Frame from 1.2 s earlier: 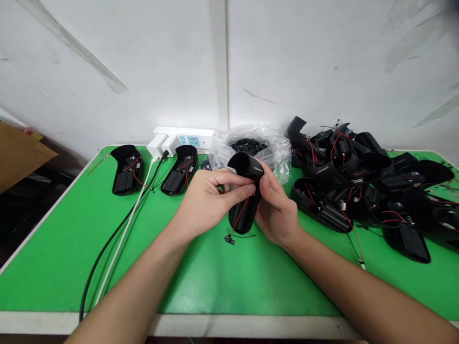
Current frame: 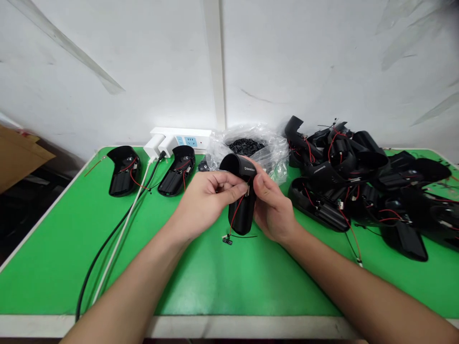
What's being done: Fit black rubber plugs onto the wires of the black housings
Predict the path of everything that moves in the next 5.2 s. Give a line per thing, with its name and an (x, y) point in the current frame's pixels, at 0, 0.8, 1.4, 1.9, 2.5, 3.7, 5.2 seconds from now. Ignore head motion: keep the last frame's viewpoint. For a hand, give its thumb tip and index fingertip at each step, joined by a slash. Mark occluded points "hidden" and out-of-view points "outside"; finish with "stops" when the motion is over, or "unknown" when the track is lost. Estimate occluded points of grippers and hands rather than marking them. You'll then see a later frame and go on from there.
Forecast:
black housing with red wires: (241, 194) (240, 196) (243, 189) (238, 183) (172, 153) (224, 173) (229, 174)
small black rubber plug: (227, 242) (227, 242) (227, 242) (227, 242) (225, 242) (243, 175) (242, 180)
left hand: (262, 183)/(248, 194) (261, 187)/(250, 195) (253, 183)/(229, 174) (254, 175)/(254, 168) (182, 138)/(188, 149) (237, 169)/(234, 162) (238, 175)/(230, 164)
right hand: (253, 175)/(240, 160) (253, 173)/(238, 165) (258, 171)/(241, 160) (256, 175)/(248, 153) (228, 247)/(230, 242) (236, 185)/(244, 174) (238, 182)/(244, 181)

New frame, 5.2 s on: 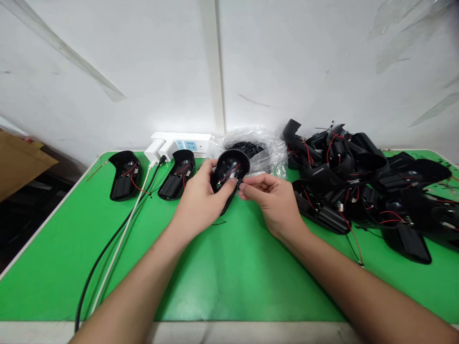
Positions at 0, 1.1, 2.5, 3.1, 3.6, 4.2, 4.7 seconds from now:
black housing with red wires: (228, 178) (231, 195) (237, 193) (253, 204) (261, 205) (218, 175) (140, 149)
small black rubber plug: (240, 183) (241, 194) hidden hidden hidden hidden hidden
left hand: (237, 178)/(229, 168) (243, 193)/(245, 186) (264, 217)/(260, 188) (240, 213)/(251, 196) (237, 215)/(250, 202) (233, 175)/(217, 162) (172, 158)/(126, 138)
right hand: (237, 185)/(243, 184) (240, 200)/(242, 158) (241, 194)/(241, 160) (249, 171)/(239, 180) (259, 164)/(244, 182) (270, 165)/(249, 172) (246, 179)/(234, 191)

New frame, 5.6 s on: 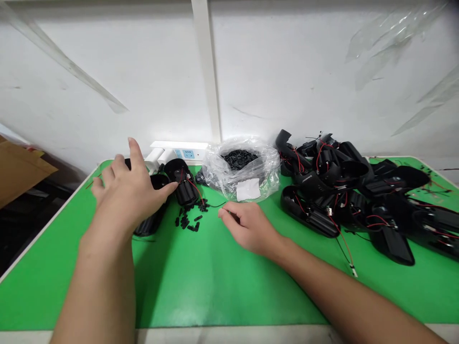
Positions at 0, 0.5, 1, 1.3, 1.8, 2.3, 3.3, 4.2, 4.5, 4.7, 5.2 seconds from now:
black housing with red wires: (310, 211) (314, 214) (284, 190) (219, 193) (241, 198) stops
left hand: (181, 178)/(128, 137) (305, 232)/(303, 214) (279, 170)/(264, 179) (229, 166)/(219, 165) (224, 186)/(230, 176) (237, 218)/(264, 213) (244, 202)/(246, 183) (249, 191)/(245, 189) stops
right hand: (220, 212)/(233, 226) (220, 220)/(232, 222) (220, 220)/(219, 219) (224, 203)/(220, 208) (248, 175)/(226, 190) (248, 175)/(236, 187) (248, 177)/(234, 189) (255, 176)/(239, 176) stops

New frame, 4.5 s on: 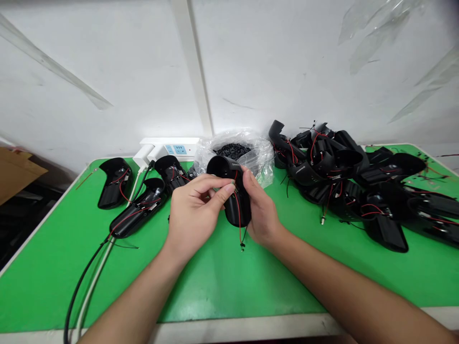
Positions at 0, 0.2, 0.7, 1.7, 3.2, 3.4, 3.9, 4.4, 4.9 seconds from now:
black housing with red wires: (234, 191) (233, 192) (232, 193) (229, 194) hidden (100, 161) stops
black housing with red wires: (172, 172) (172, 172) (172, 172) (172, 172) (172, 172) (172, 172) (159, 175) (154, 173) (154, 173)
bunch of black rubber plugs: (175, 215) (175, 215) (175, 215) (175, 215) (175, 215) (175, 215) (172, 217) (173, 218) (174, 227)
right hand: (245, 169)/(229, 166) (245, 170)/(228, 166) (243, 170)/(228, 167) (241, 176)/(224, 168) (202, 217)/(194, 207) (194, 216)/(187, 206) (189, 205)/(177, 199) (161, 225)/(159, 206) (165, 237)/(161, 221)

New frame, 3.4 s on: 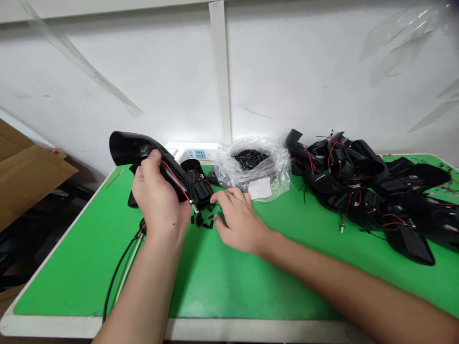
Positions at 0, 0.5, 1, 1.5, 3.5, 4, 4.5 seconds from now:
black housing with red wires: (151, 162) (148, 163) (150, 163) (148, 164) (152, 166) (201, 174) (223, 180)
black housing with red wires: (196, 183) (193, 176) (195, 173) stops
bunch of black rubber plugs: (203, 217) (200, 216) (200, 217) (201, 225) hidden hidden (250, 231)
left hand: (160, 147)/(166, 161) (155, 146)/(158, 163) (155, 147)/(160, 163) (154, 149)/(160, 163) (153, 152)/(159, 165) (207, 159)/(207, 169) (234, 169)/(232, 179)
right hand: (219, 216)/(212, 206) (213, 205)/(200, 199) (188, 222)/(184, 205) (193, 234)/(187, 219) (189, 237)/(189, 230) (223, 243)/(215, 232) (261, 223)/(249, 217)

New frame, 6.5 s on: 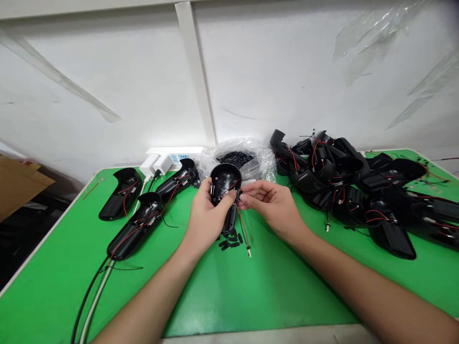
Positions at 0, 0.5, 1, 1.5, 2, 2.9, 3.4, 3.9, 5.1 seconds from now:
black housing with red wires: (226, 196) (227, 197) (231, 198) (230, 198) (233, 211) (240, 205) (242, 205) (239, 204) (239, 217)
left hand: (238, 188)/(226, 188) (237, 189)/(228, 189) (239, 192)/(228, 190) (239, 192)/(229, 190) (247, 200)/(247, 201) (265, 232)/(260, 208) (266, 239)/(258, 215) (267, 234)/(251, 219) (259, 210)/(249, 203)
right hand: (238, 201)/(242, 192) (238, 203)/(243, 196) (239, 202)/(244, 197) (240, 199)/(246, 194) (242, 210)/(239, 167) (240, 225)/(242, 182) (237, 228)/(241, 183) (236, 226)/(238, 182) (251, 204)/(238, 171)

